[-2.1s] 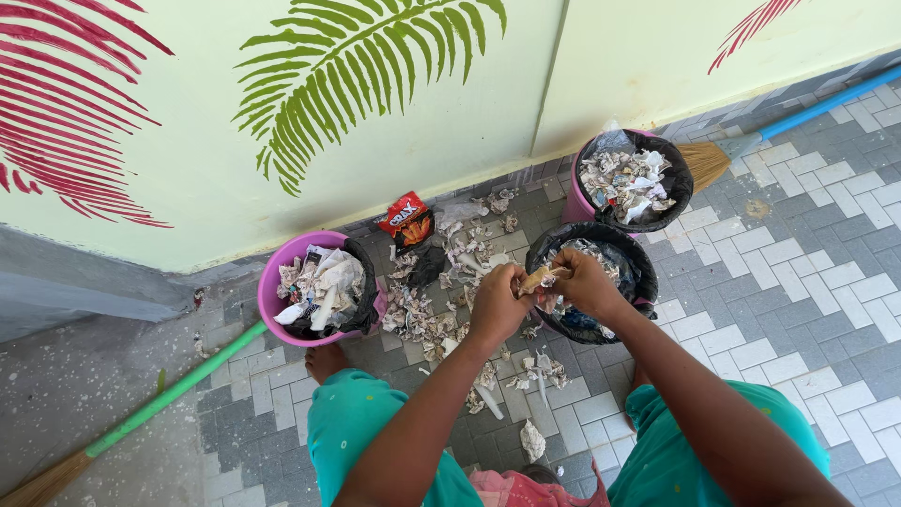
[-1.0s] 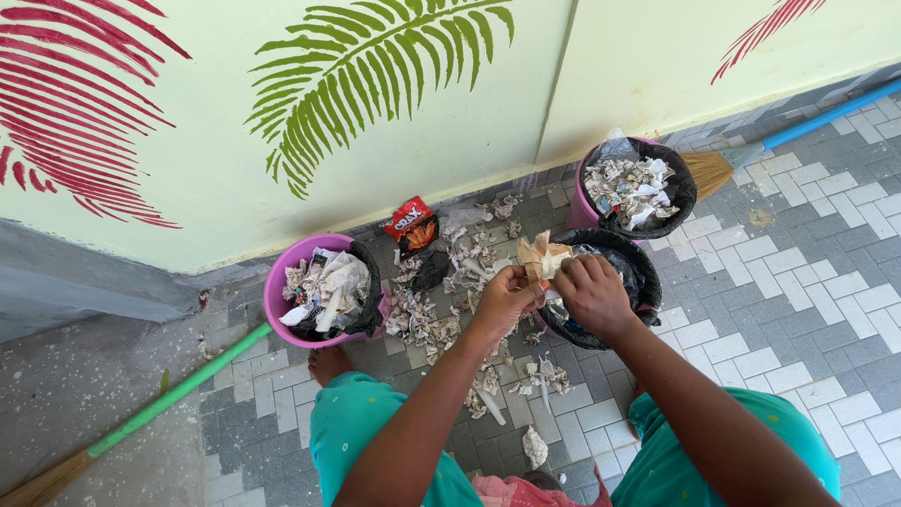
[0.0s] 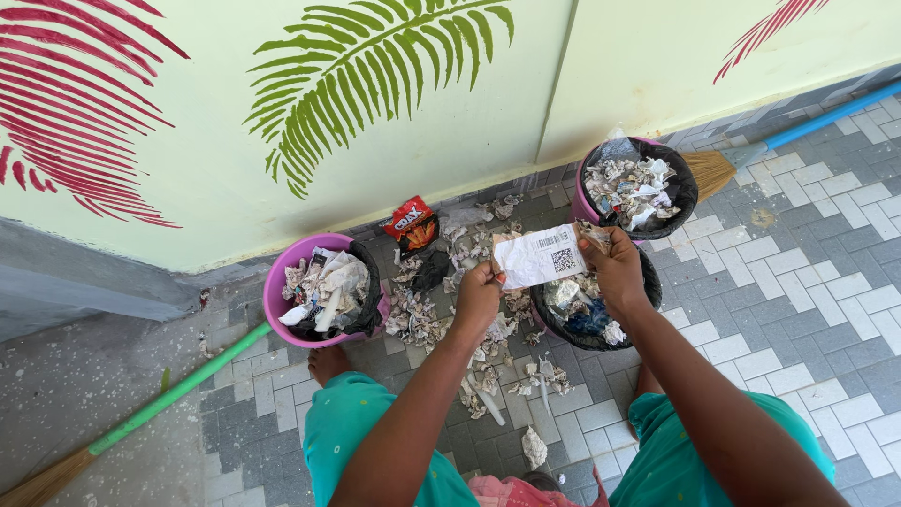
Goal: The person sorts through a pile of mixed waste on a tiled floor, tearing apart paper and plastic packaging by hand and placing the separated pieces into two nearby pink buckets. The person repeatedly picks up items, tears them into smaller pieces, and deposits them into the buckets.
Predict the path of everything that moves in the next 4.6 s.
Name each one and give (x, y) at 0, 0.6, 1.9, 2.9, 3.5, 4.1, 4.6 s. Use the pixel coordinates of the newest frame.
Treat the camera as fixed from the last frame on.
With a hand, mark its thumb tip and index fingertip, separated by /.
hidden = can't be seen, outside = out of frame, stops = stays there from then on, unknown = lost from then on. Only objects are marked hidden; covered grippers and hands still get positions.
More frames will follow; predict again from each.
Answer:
brown paper packaging with white barcode label: (542, 256) (532, 251) (479, 252) (504, 259) (483, 252) (486, 254) (493, 253)
crumpled newspaper scrap: hidden hidden hidden (554, 242) (614, 225) hidden hidden
left hand: (503, 275)/(512, 272) (487, 264)/(494, 263) (431, 267)/(437, 263) (456, 269)/(464, 265) (431, 258)/(438, 256) (433, 258)/(442, 257) (439, 257)/(447, 257)
right hand: (580, 241)/(586, 235) (573, 247)/(578, 231) (597, 258)/(623, 241) (555, 269)/(560, 241) (612, 227)/(603, 234) (597, 268)/(623, 232) (572, 281)/(588, 245)

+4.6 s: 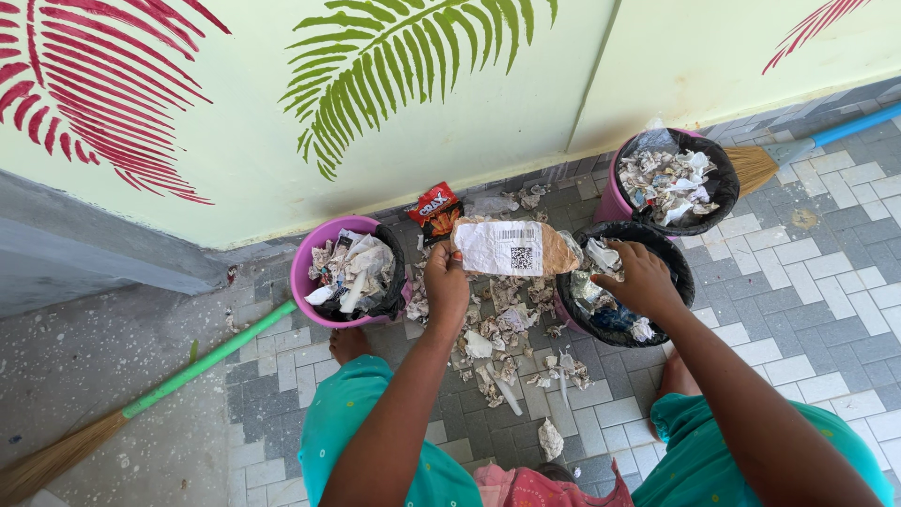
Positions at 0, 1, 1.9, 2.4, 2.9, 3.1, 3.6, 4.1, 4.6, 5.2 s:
brown paper packaging with white barcode label: (514, 248) (536, 248) (546, 270) (549, 273) (542, 267) (539, 263) (537, 264) (534, 270) stops
left hand: (459, 250)/(467, 250) (496, 256)/(469, 234) (535, 277)/(533, 267) (537, 277)/(542, 281) (530, 266)/(536, 269) (529, 262)/(536, 263) (523, 256)/(531, 261) stops
right hand: (594, 279)/(613, 244) (555, 269)/(550, 259) (567, 263)/(568, 273) (570, 258)/(566, 268) (562, 268)/(556, 260) (555, 281)/(550, 269) (556, 273)/(555, 267) (563, 276)/(554, 270) (561, 277)/(549, 267) (560, 284)/(550, 270)

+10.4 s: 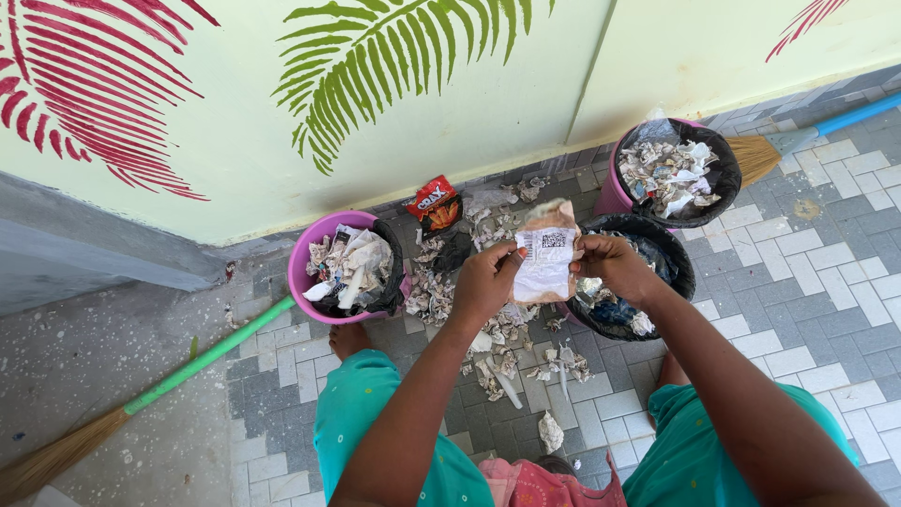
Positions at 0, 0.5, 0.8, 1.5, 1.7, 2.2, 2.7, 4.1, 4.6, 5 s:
brown paper packaging with white barcode label: (545, 255) (541, 274) (540, 271) (538, 263) (538, 263) (535, 264) (528, 259) (531, 258) (537, 260) (541, 263)
left hand: (524, 254)/(521, 251) (517, 257)/(520, 257) (513, 256)/(519, 259) (511, 255)/(517, 261) (511, 254)/(517, 261) (510, 253)/(515, 261) (504, 250)/(511, 256) (506, 251)/(514, 257) (511, 252)/(516, 260) (514, 253)/(518, 264)
right hand: (574, 271)/(568, 262) (572, 271)/(567, 267) (573, 269)/(565, 264) (569, 268)/(563, 265) (570, 268)/(564, 265) (564, 267)/(559, 258) (519, 321)/(537, 296) (534, 311)/(523, 298) (541, 317)/(523, 298) (542, 318)/(525, 298)

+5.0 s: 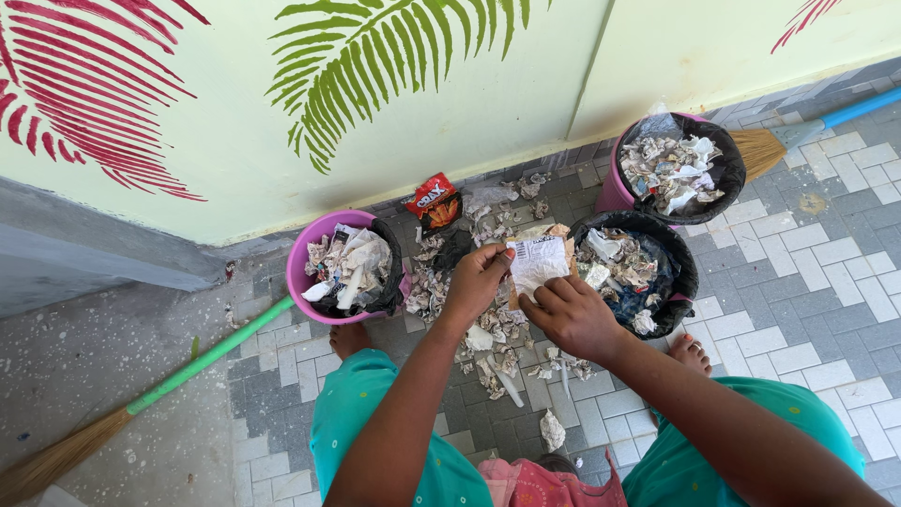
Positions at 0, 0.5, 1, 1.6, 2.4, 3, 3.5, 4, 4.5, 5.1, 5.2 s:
brown paper packaging with white barcode label: (539, 262) (542, 264) (543, 265) (543, 266) (548, 263) (558, 262) (563, 264) (547, 244) (558, 291) (552, 301) (547, 301)
left hand: (512, 252)/(516, 263) (515, 254)/(516, 255) (515, 255)/(518, 257) (515, 256)/(517, 257) (520, 266)/(524, 253) (534, 292)/(536, 261) (537, 286)/(541, 268) (534, 269)/(533, 241) (529, 261)/(516, 224) (541, 272)/(540, 273) (538, 265)/(538, 269)
right hand: (541, 317)/(523, 298) (544, 319)/(526, 298) (544, 319)/(525, 298) (546, 321)/(525, 298) (545, 313)/(531, 296) (555, 311)/(542, 296) (554, 311)/(549, 298) (555, 291)/(559, 293) (583, 255)/(576, 267) (559, 270)/(555, 261) (564, 265)/(562, 261)

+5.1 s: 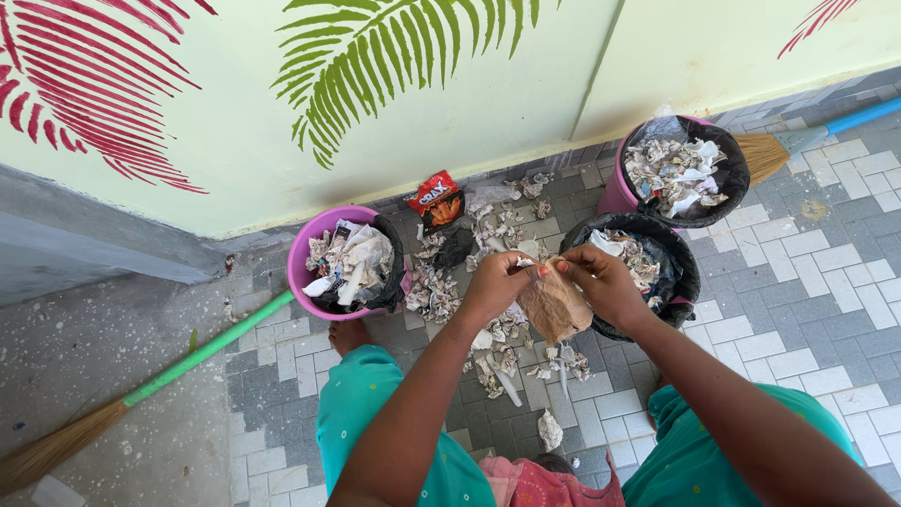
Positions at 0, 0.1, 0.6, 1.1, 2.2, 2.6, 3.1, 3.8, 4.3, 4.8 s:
brown paper packaging with white barcode label: (553, 300) (549, 299) (520, 301) (512, 279) (418, 239) (414, 278) (435, 280) (514, 275) (535, 256) (564, 241)
piece of plain brown paper: hidden hidden hidden (533, 298) (526, 372) (633, 254) (635, 289) (662, 296) stops
left hand: (543, 270)/(541, 272) (540, 264)/(539, 267) (535, 261)/(534, 268) (509, 241)/(499, 250) (389, 217)/(392, 229) (389, 247)/(385, 255) (415, 247)/(411, 256) (508, 244)/(502, 231) (402, 205)/(416, 206) (555, 264)/(552, 251)
right hand: (561, 269)/(558, 260) (566, 264)/(564, 260) (569, 297)/(555, 280) (557, 341)/(535, 321) (579, 394)/(569, 384) (687, 254)/(684, 238) (674, 292)/(665, 253) (529, 275)/(524, 275) (550, 263)/(556, 270) (567, 267)/(559, 266)

